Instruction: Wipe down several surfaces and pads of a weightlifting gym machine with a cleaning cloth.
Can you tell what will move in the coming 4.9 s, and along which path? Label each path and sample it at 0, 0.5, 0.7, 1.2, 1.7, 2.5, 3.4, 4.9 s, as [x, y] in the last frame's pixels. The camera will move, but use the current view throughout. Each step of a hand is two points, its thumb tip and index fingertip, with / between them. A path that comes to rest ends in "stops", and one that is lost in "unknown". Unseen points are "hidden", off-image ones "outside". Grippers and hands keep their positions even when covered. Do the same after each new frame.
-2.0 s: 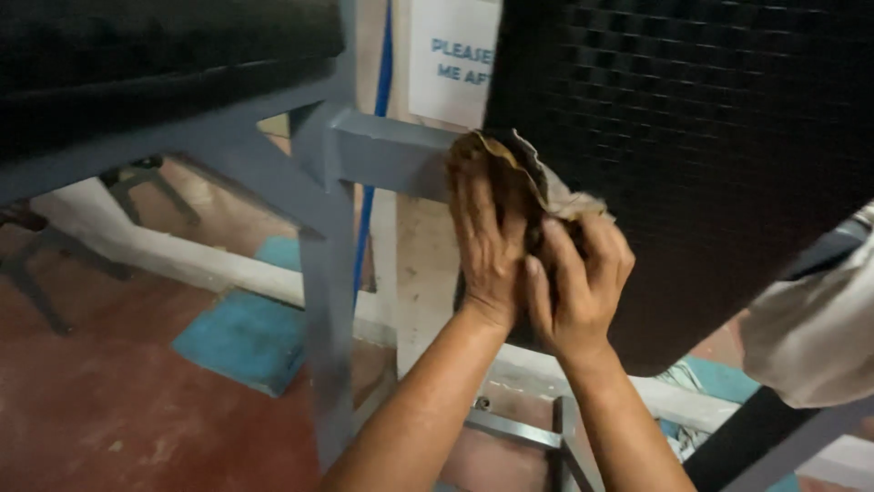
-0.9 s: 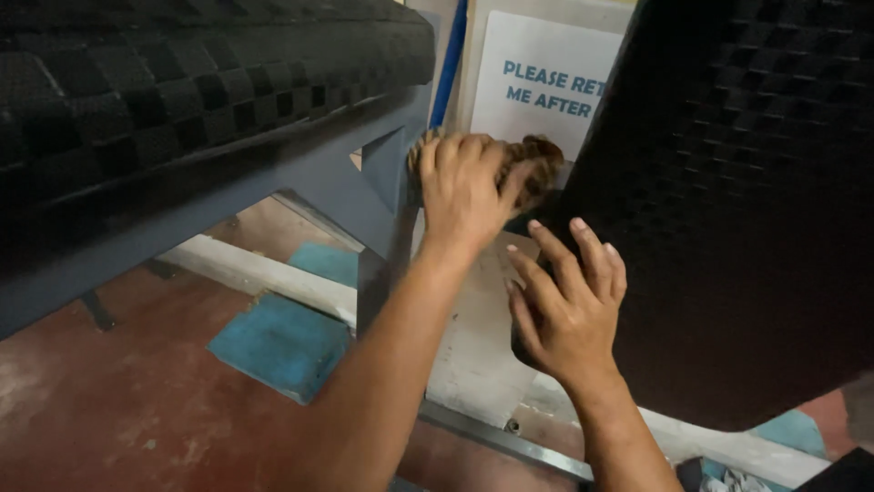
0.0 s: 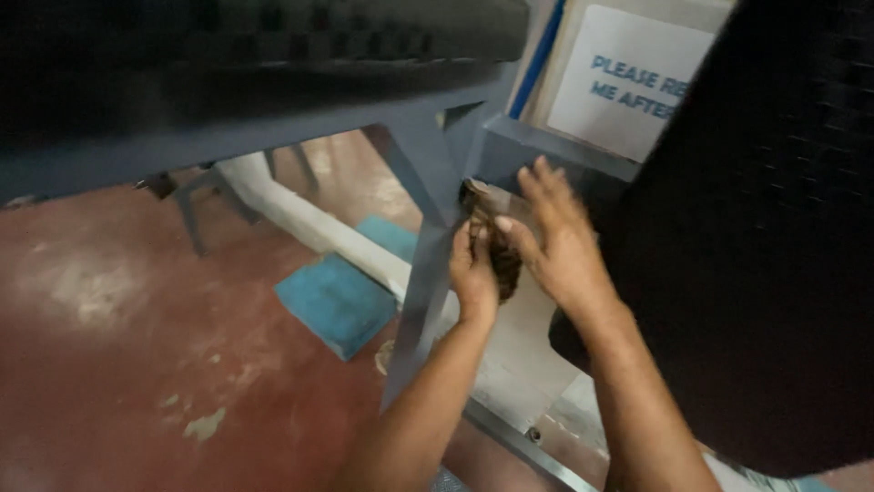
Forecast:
brown-grey patterned cleaning cloth: [492, 235] [546, 210] [535, 141] outside outside [616, 24] [644, 149] outside
left hand: [483, 233]/[479, 217] [522, 193]/[519, 173] [413, 156]/[425, 130] [393, 168]/[389, 106] [571, 125]/[585, 33] [602, 85]/outside [622, 198]/[638, 117] unknown
right hand: [503, 227]/[526, 173] [557, 216]/[528, 196] [537, 162]/[494, 169] [501, 27]/outside outside [641, 20]/[626, 17] [623, 169]/[611, 121] outside

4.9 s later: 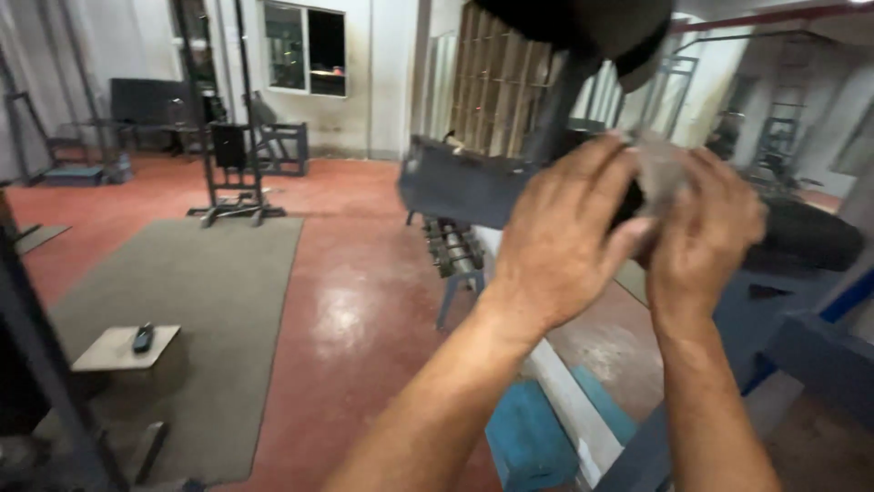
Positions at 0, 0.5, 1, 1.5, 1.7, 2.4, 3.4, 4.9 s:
brown-grey patterned cleaning cloth: [658, 178] [585, 197] [684, 227] [770, 298] [797, 321] [778, 333] [765, 335] [718, 439]
left hand: [640, 217]/[621, 143] [595, 188]/[584, 146] [615, 204]/[603, 124] [700, 263]/[729, 214] [777, 295]/[796, 275] [777, 313]/[709, 279] [737, 320]/[725, 302] [759, 338]/[724, 302]
right hand: [668, 194]/[673, 166] [535, 228]/[540, 181] [659, 245]/[680, 223] [749, 309]/[791, 289] [777, 336]/[801, 320] [800, 308]/[798, 302] [768, 331]/[798, 336] [717, 448]/[747, 449]

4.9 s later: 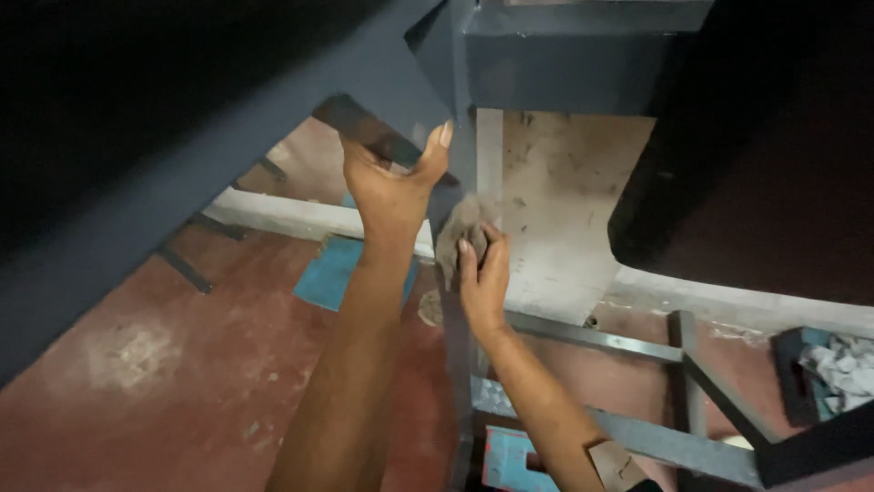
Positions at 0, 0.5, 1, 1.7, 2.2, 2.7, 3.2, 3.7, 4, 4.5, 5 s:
brown-grey patterned cleaning cloth: [462, 235] [472, 226] [473, 174] [450, 260] hidden hidden hidden hidden hidden hidden hidden
left hand: [446, 134]/[396, 110] [481, 153]/[428, 120] [455, 168]/[423, 128] [446, 240]/[419, 189] [411, 333]/[400, 275] [430, 440]/[427, 376] [451, 483]/[453, 417] outside/[457, 442] outside/[469, 457] outside outside
right hand: [466, 243]/[482, 227] [480, 211]/[486, 190] [474, 206]/[478, 178] [440, 258]/[449, 212] [435, 331]/[426, 271] [455, 446]/[446, 382] [471, 484]/[473, 421] outside/[471, 446] outside/[482, 465] outside outside

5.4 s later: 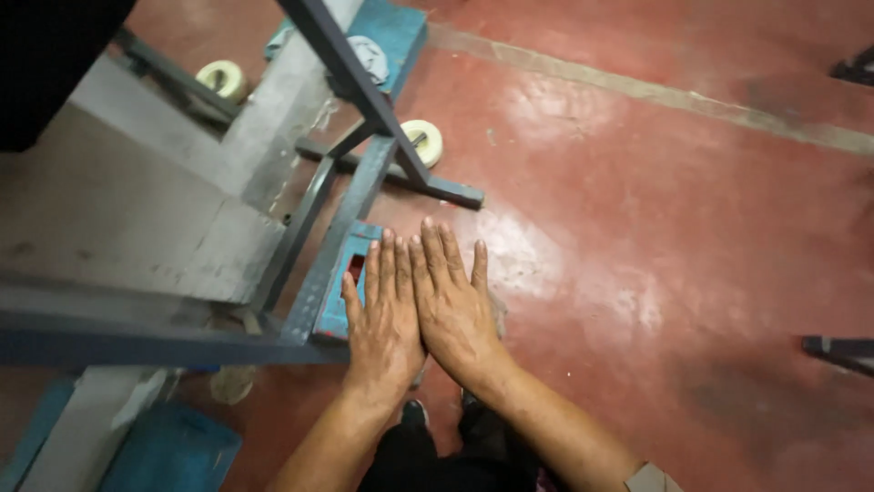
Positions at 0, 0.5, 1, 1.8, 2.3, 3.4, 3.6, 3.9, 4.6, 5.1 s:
brown-grey patterned cleaning cloth: hidden [609, 383] outside outside hidden hidden hidden hidden hidden hidden
left hand: [414, 299]/[400, 241] [522, 338]/[532, 273] [566, 456]/[597, 396] outside outside [149, 475]/[152, 416] [141, 466]/[139, 406] [145, 452]/[151, 391] outside unknown
right hand: [425, 290]/[419, 238] [533, 330]/[549, 273] [583, 454]/[615, 395] outside outside [204, 481]/[211, 417] [196, 473]/[198, 409] [202, 462]/[197, 397] outside/[46, 455] unknown

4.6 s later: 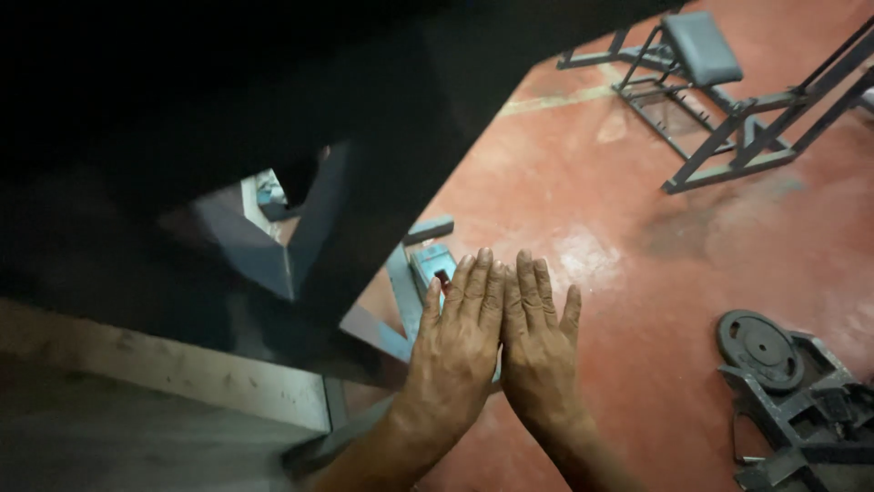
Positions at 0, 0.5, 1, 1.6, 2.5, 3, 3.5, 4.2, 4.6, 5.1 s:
left hand: [495, 337]/[495, 267] [569, 313]/[598, 182] [737, 60]/outside unknown
right hand: [510, 324]/[509, 269] [577, 268]/[617, 182] [755, 41]/outside outside outside outside outside outside outside outside

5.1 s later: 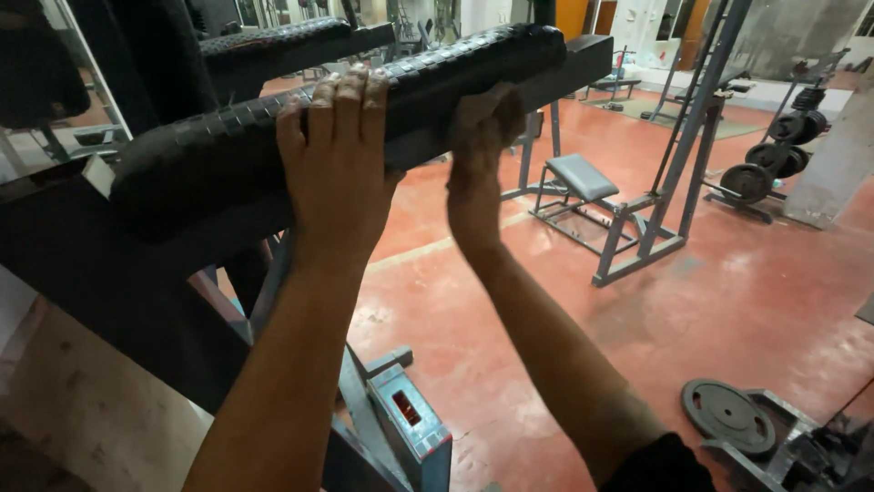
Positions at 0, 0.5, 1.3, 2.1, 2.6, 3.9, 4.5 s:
brown-grey patterned cleaning cloth: [488, 116] [552, 81] [583, 88] [522, 109] [504, 115] [446, 154] [394, 173]
left hand: [401, 161]/[375, 72] [415, 158]/[377, 76] [409, 160]/[376, 95] [392, 161]/[370, 103] [394, 165]/[370, 101] [357, 170]/[346, 148] [361, 177]/[333, 156]
right hand: [464, 151]/[479, 115] [517, 104]/[534, 80] [488, 151]/[495, 126] [526, 126]/[527, 100] [501, 142]/[500, 118] [452, 181]/[443, 156] [414, 188]/[399, 163]

